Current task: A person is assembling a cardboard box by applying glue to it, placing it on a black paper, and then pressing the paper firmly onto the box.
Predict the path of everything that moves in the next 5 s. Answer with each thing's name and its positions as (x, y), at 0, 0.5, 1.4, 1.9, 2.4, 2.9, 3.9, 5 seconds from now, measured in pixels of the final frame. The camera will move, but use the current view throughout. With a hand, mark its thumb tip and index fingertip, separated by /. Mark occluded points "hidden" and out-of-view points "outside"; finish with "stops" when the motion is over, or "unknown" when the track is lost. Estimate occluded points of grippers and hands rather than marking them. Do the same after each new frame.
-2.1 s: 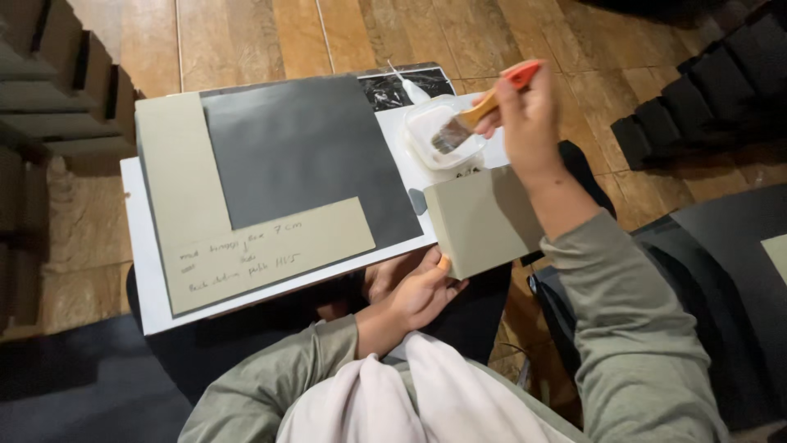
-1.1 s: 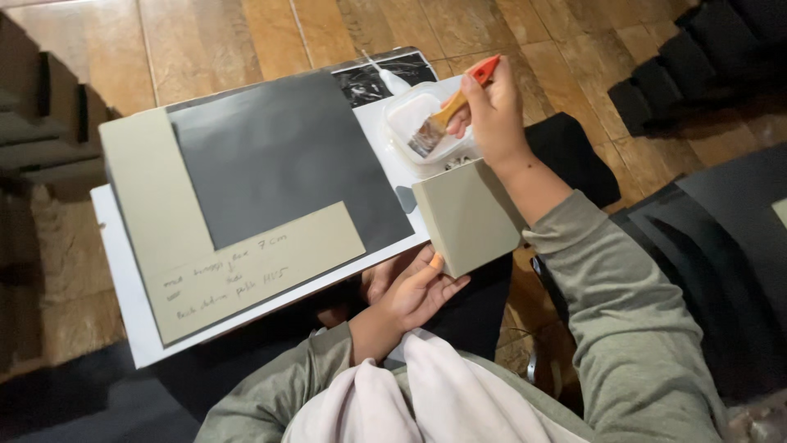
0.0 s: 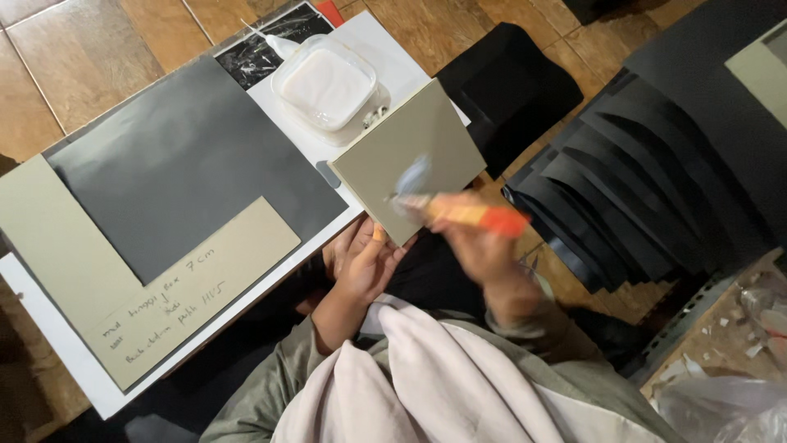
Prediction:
orange-handled paintbrush: (453, 213) (427, 187) (484, 222) (494, 178) (489, 135) (494, 127) (463, 152) (464, 171)
right hand: (443, 223)/(444, 213) (408, 205)/(413, 209) (461, 226)/(466, 233) (483, 179)/(487, 178) (471, 143)/(471, 143) (467, 131)/(472, 126) (451, 154)/(453, 155) (452, 171)/(454, 169)

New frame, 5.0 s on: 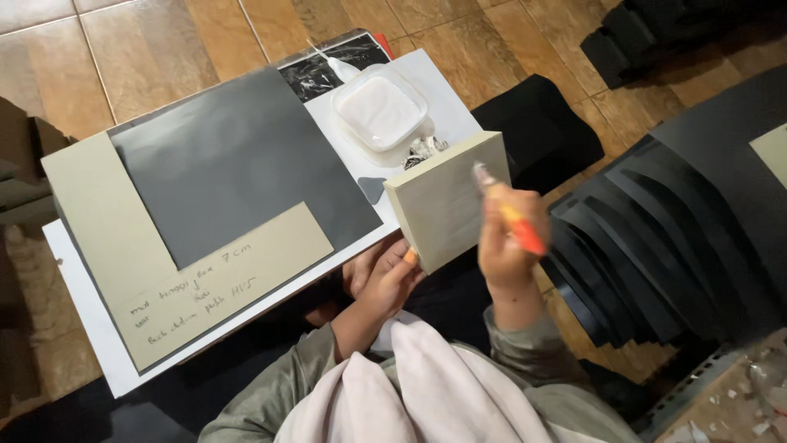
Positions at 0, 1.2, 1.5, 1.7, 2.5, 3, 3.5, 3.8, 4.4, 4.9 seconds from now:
orange-handled paintbrush: (505, 207) (505, 262) (510, 268) (488, 293) (482, 287) (525, 233) (586, 190) (585, 184) (575, 176) (564, 160)
grey cardboard box: (446, 201) (448, 193) (448, 190) (448, 189) (446, 183) (447, 184) (445, 184) (444, 185) (444, 190) (444, 192)
left hand: (416, 259)/(427, 249) (417, 254)/(428, 241) (417, 253)/(427, 239) (416, 249)/(426, 234) (413, 247)/(422, 232) (412, 247)/(423, 233) (408, 246)/(418, 231) (408, 245)/(419, 230) (408, 252)/(417, 238) (407, 252)/(417, 237)
right hand: (495, 205)/(495, 204) (492, 273)/(495, 271) (496, 273)/(502, 269) (461, 301)/(472, 298) (454, 295)/(459, 285) (507, 240)/(513, 229) (575, 190)/(585, 186) (574, 184)/(579, 176) (568, 177)/(573, 168) (548, 160)/(549, 157)

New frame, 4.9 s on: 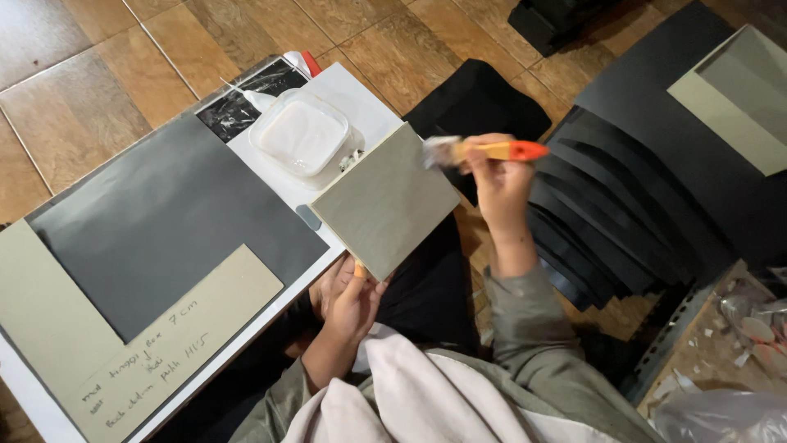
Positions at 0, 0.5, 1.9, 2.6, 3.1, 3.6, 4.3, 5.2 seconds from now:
orange-handled paintbrush: (483, 151) (475, 138) (458, 268) (447, 254) (470, 203) (466, 151) (456, 127) (383, 249)
right hand: (468, 155)/(471, 151) (464, 141)/(466, 137) (437, 269)/(442, 258) (438, 254)/(441, 263) (457, 205)/(460, 215) (457, 156)/(463, 149) (446, 127)/(441, 132) (367, 257)/(360, 250)

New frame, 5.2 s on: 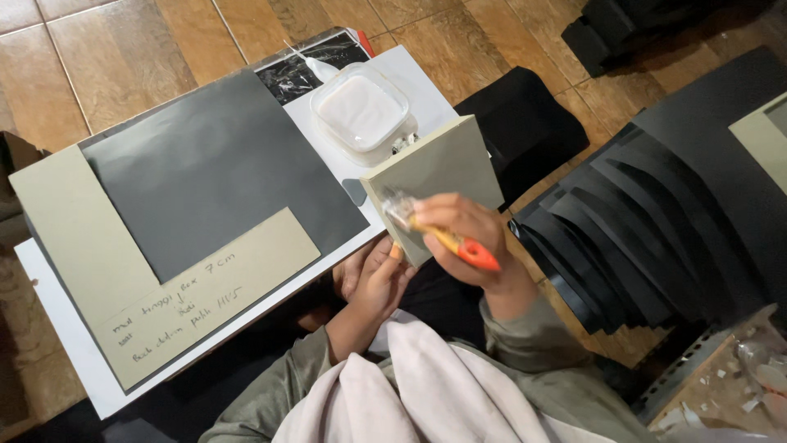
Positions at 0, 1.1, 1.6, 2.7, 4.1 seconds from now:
orange-handled paintbrush: (440, 233) (517, 228) (515, 184) (577, 241) (314, 102)
grey cardboard box: (435, 182) (434, 187) (427, 187) (430, 188) (138, 239)
left hand: (401, 250)/(413, 239) (400, 249)/(411, 233) (397, 248)/(409, 236) (398, 249)/(408, 235) (109, 349)/(136, 320)
right hand: (423, 238)/(418, 230) (501, 230)/(508, 231) (508, 187)/(511, 190) (576, 242)/(568, 239) (335, 122)/(329, 115)

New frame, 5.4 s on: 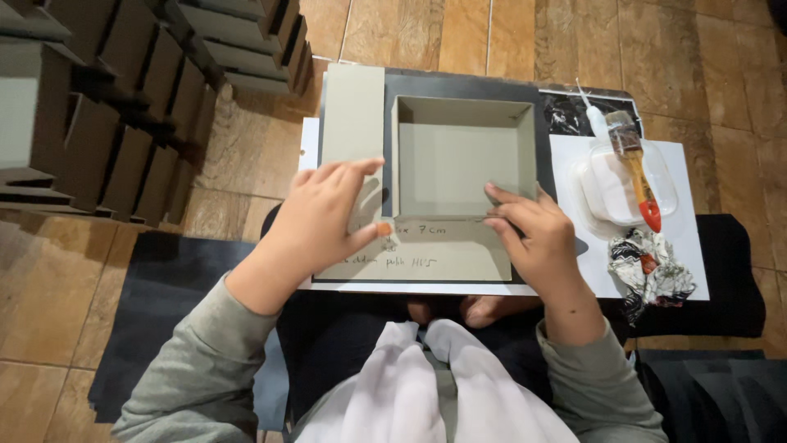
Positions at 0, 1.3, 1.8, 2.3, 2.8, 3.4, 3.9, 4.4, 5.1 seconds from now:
grey cardboard box: (464, 160) (447, 161) stops
L-shaped cardboard template with handwriting: (359, 246) (356, 240) (355, 239) (355, 239) (355, 239) (355, 239) (355, 239) (355, 239) (327, 241)
left hand: (381, 237)/(379, 171) (385, 242)/(397, 205) (384, 240)/(378, 214) (384, 235)/(380, 210) (383, 244)/(393, 206) (383, 245)/(391, 211) (384, 242)/(389, 208) (363, 225)/(402, 145) (371, 115)/(369, 108)
right hand: (483, 224)/(487, 226) (483, 211)/(468, 195) (502, 139)/(503, 110) (504, 139)/(506, 110) (505, 138)/(504, 109) (504, 139)/(505, 109) (504, 140)/(501, 114) (452, 216)/(460, 189) (449, 215)/(456, 192)

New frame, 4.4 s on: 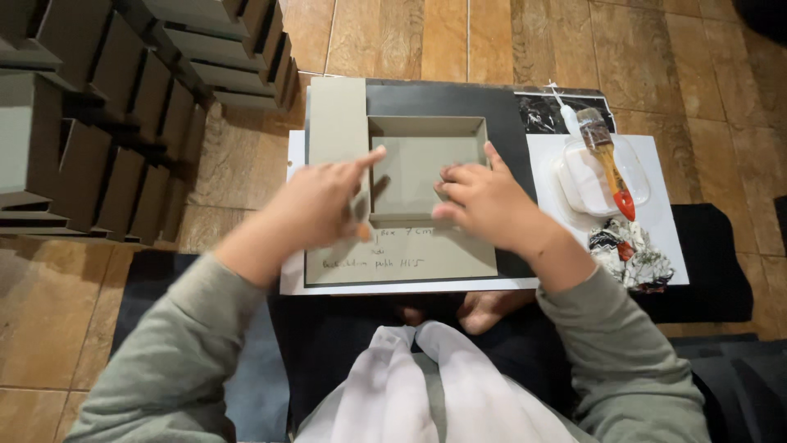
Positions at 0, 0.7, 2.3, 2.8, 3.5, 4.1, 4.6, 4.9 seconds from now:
grey cardboard box: (428, 167) (426, 168) (396, 189) hidden hidden hidden hidden hidden
L-shaped cardboard template with handwriting: (344, 250) (319, 251) (246, 238) (255, 254) stops
black paper sheet: (430, 101) (430, 101) (340, 277) (453, 228) (435, 224) (421, 225) (423, 222) (421, 228)
crumpled black-and-white cloth: (628, 255) (628, 255) (628, 255) (628, 255) (679, 290) (421, 196) (418, 136) (414, 125)
left hand: (351, 232)/(383, 155) (353, 128)/(351, 122) (295, 371)/(318, 353) (446, 269)/(462, 227) (426, 265)/(424, 212) (395, 267)/(383, 211) (383, 271)/(332, 196) (386, 275)/(323, 193)
right hand: (436, 219)/(442, 193) (433, 218)/(439, 196) (449, 281)/(439, 270) (494, 249)/(482, 244) (687, 313)/(702, 327) (428, 234)/(418, 222) (396, 189)/(388, 174) (390, 167)/(380, 143)

